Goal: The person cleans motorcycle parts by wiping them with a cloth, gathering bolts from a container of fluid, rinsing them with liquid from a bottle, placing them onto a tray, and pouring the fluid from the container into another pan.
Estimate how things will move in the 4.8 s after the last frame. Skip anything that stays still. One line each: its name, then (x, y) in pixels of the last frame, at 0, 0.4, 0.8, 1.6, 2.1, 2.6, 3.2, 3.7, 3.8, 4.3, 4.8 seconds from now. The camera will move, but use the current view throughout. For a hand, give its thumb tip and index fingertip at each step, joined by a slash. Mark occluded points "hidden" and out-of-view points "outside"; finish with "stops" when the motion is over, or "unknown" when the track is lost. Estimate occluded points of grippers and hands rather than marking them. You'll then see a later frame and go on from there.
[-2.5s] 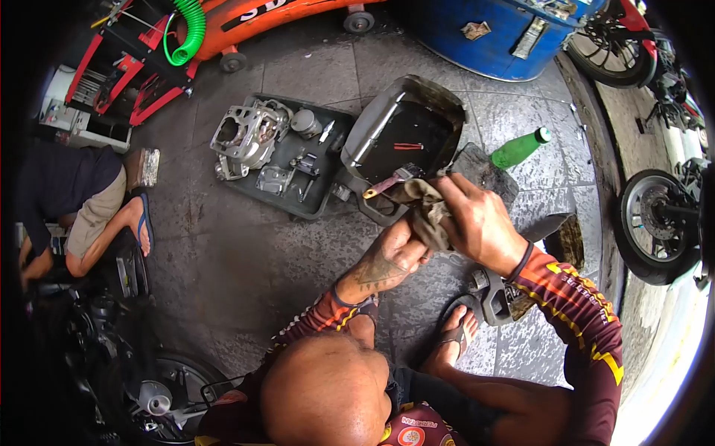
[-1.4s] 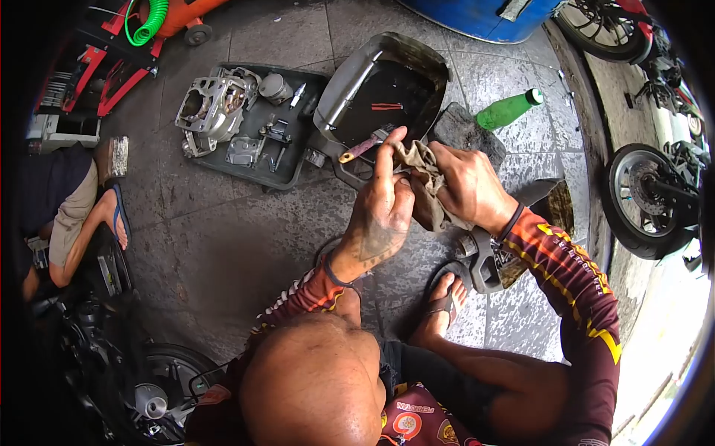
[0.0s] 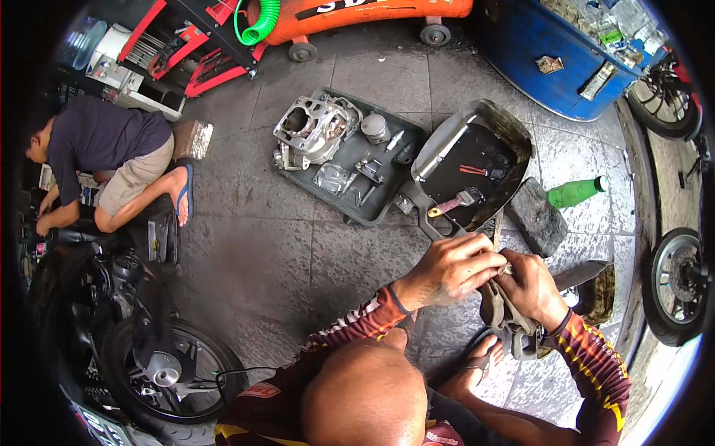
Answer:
dirty brown cloth: (503, 301) (506, 285) (552, 310) (468, 324) (471, 288) stops
small thin metal part: (503, 269) (474, 232) hidden hidden hidden hidden hidden hidden hidden hidden hidden
cut-open oil jug for soaking bolts: (579, 301) (579, 301) (579, 301) (579, 301) (579, 301) (592, 330) (576, 336) (578, 334) (578, 334) (596, 331) (602, 329)
left hand: (491, 265)/(502, 258) (470, 229)/(469, 226) (358, 155)/(354, 156) (514, 225)/(530, 213) (559, 328)/(570, 320) (552, 320)/(545, 304) (547, 324)/(540, 321) (549, 326)/(543, 316) (548, 325)/(539, 319) (538, 330)/(541, 322) (532, 336)/(539, 330)
right hand: (498, 276)/(501, 264) (514, 257)/(512, 251) (566, 278)/(562, 277) (494, 350)/(494, 341) (569, 306)/(572, 283) (547, 338)/(557, 316) (529, 339)/(544, 320) (532, 328)/(543, 312) (529, 331)/(539, 314) (584, 339)/(584, 335) (597, 344)/(601, 332)

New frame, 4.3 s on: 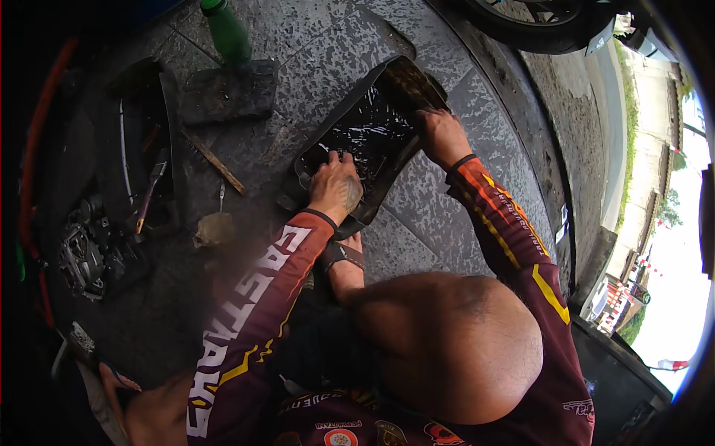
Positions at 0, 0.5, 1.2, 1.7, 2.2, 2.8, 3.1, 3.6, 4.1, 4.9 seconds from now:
cut-open oil jug for soaking bolts: (369, 136) (361, 138) (363, 133) (371, 141) (371, 121) (357, 118) (355, 120) (359, 120) (358, 123) (351, 126)
bunch of metal bolts and nuts: hidden (350, 164) (354, 164) (344, 88) (344, 88) (344, 88) (344, 88) (344, 88) (344, 88) (328, 98)
left hand: (350, 174)/(345, 163) (348, 186)/(348, 175) (351, 188)/(352, 178) (341, 160)/(350, 145) (331, 153)/(290, 138) (343, 173)/(311, 146) (346, 180)/(313, 149) (345, 179)/(311, 143) (323, 167)/(303, 136) (314, 168)/(295, 139)
right hand: (422, 128)/(418, 123) (440, 121)/(428, 106) (426, 85)/(430, 70) (447, 119)/(451, 117) (417, 191)/(420, 185) (362, 205)/(357, 202) (363, 210)/(354, 209) (360, 208)/(353, 210) (378, 108)/(376, 84) (354, 108)/(341, 79)

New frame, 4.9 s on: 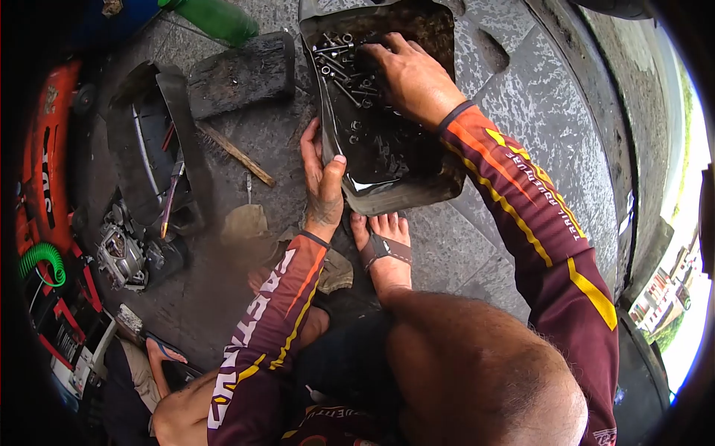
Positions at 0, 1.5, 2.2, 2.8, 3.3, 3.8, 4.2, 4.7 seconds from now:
bunch of metal bolts and nuts: (349, 69) (346, 82) hidden hidden (349, 89) (336, 79) (336, 68) (339, 69)
right hand: (390, 76)/(368, 42) (370, 43)/(359, 32) (341, 42)/(342, 41) (340, 43)/(342, 44) (409, 43)/(394, 44) (348, 100)/(357, 82) (355, 86)/(362, 73) (354, 88)/(362, 74)

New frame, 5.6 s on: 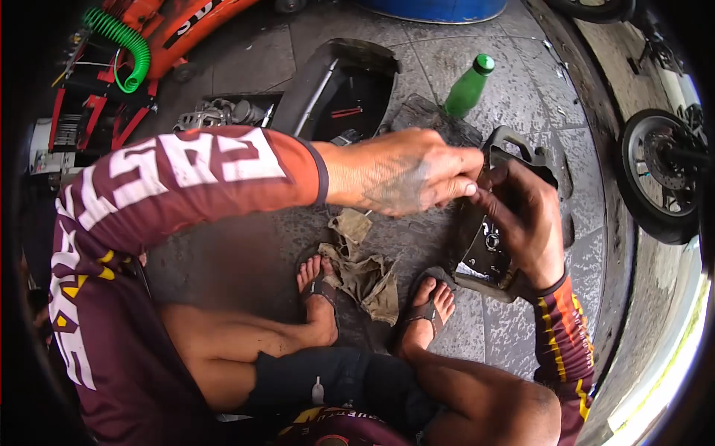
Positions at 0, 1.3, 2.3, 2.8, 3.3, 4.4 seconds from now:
small metal fastener: (481, 184) (321, 134) (335, 128) (319, 98) (332, 99) (335, 101)
green plastic bottle: (467, 88) (467, 88) (426, 79) (387, 76) (380, 91) (372, 102)
left hand: (474, 191)/(455, 186) (317, 132)/(335, 132) (328, 124)/(339, 127) (313, 96)/(321, 97) (320, 96)/(333, 94) (330, 95)/(343, 93)
right hand: (477, 191)/(490, 189) (327, 130)/(328, 122) (443, 102)/(451, 78) (441, 97)/(431, 53) (443, 111)/(431, 67) (435, 123)/(422, 78)

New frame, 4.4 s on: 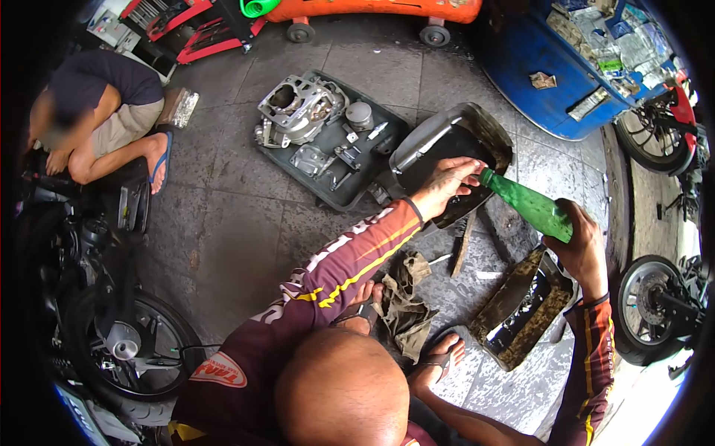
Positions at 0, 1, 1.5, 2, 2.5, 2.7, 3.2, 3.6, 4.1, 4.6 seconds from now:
small metal fastener: (477, 171) (387, 180) (350, 185) hidden hidden hidden hidden hidden hidden hidden
green plastic bottle: (530, 205) (590, 177) (587, 177) (609, 189) (555, 182) (548, 171) (532, 166) stops
left hand: (478, 164)/(485, 168) (419, 160)/(418, 157) (347, 190)/(346, 180) (343, 182)/(341, 178) (446, 259)/(454, 253) (458, 268)/(465, 262) (462, 274)/(467, 270) (467, 292)/(470, 294) (484, 312)/(485, 313) (548, 316)/(546, 311)
right hand: (552, 238)/(560, 205) (584, 222)/(602, 203) (581, 217)/(601, 197) (596, 220)/(615, 212) (535, 194)/(560, 184) (534, 180)/(554, 172) (535, 183)/(546, 170) (572, 269)/(570, 264) (520, 289)/(531, 264) (518, 309)/(532, 274)

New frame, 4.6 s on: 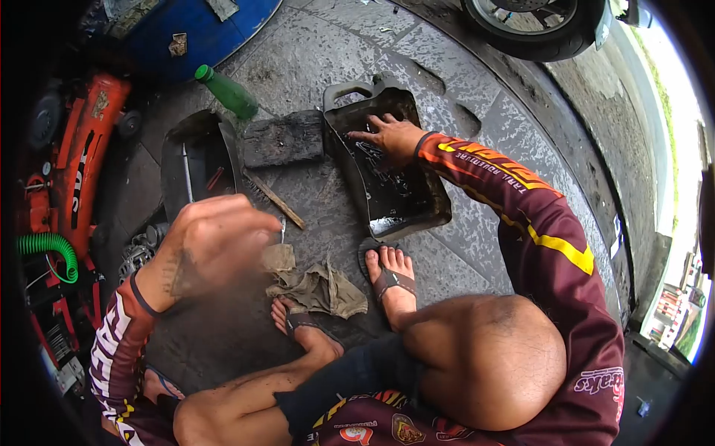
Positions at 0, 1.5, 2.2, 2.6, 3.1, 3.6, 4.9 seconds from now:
bunch of metal bolts and nuts: hidden hidden hidden hidden hidden (399, 174) (372, 192)
left hand: (263, 236)/(271, 223) (375, 207)/(353, 217) (373, 205)/(356, 215) (372, 205)/(355, 213) (373, 207)/(355, 216) (357, 150)/(376, 139) (348, 168)/(370, 162)
right hand: (383, 171)/(352, 136) (392, 150)/(368, 125) (388, 224)/(384, 200) (377, 229)/(380, 219) (385, 232)/(389, 222) (401, 192)/(401, 183) (384, 169)/(372, 158)

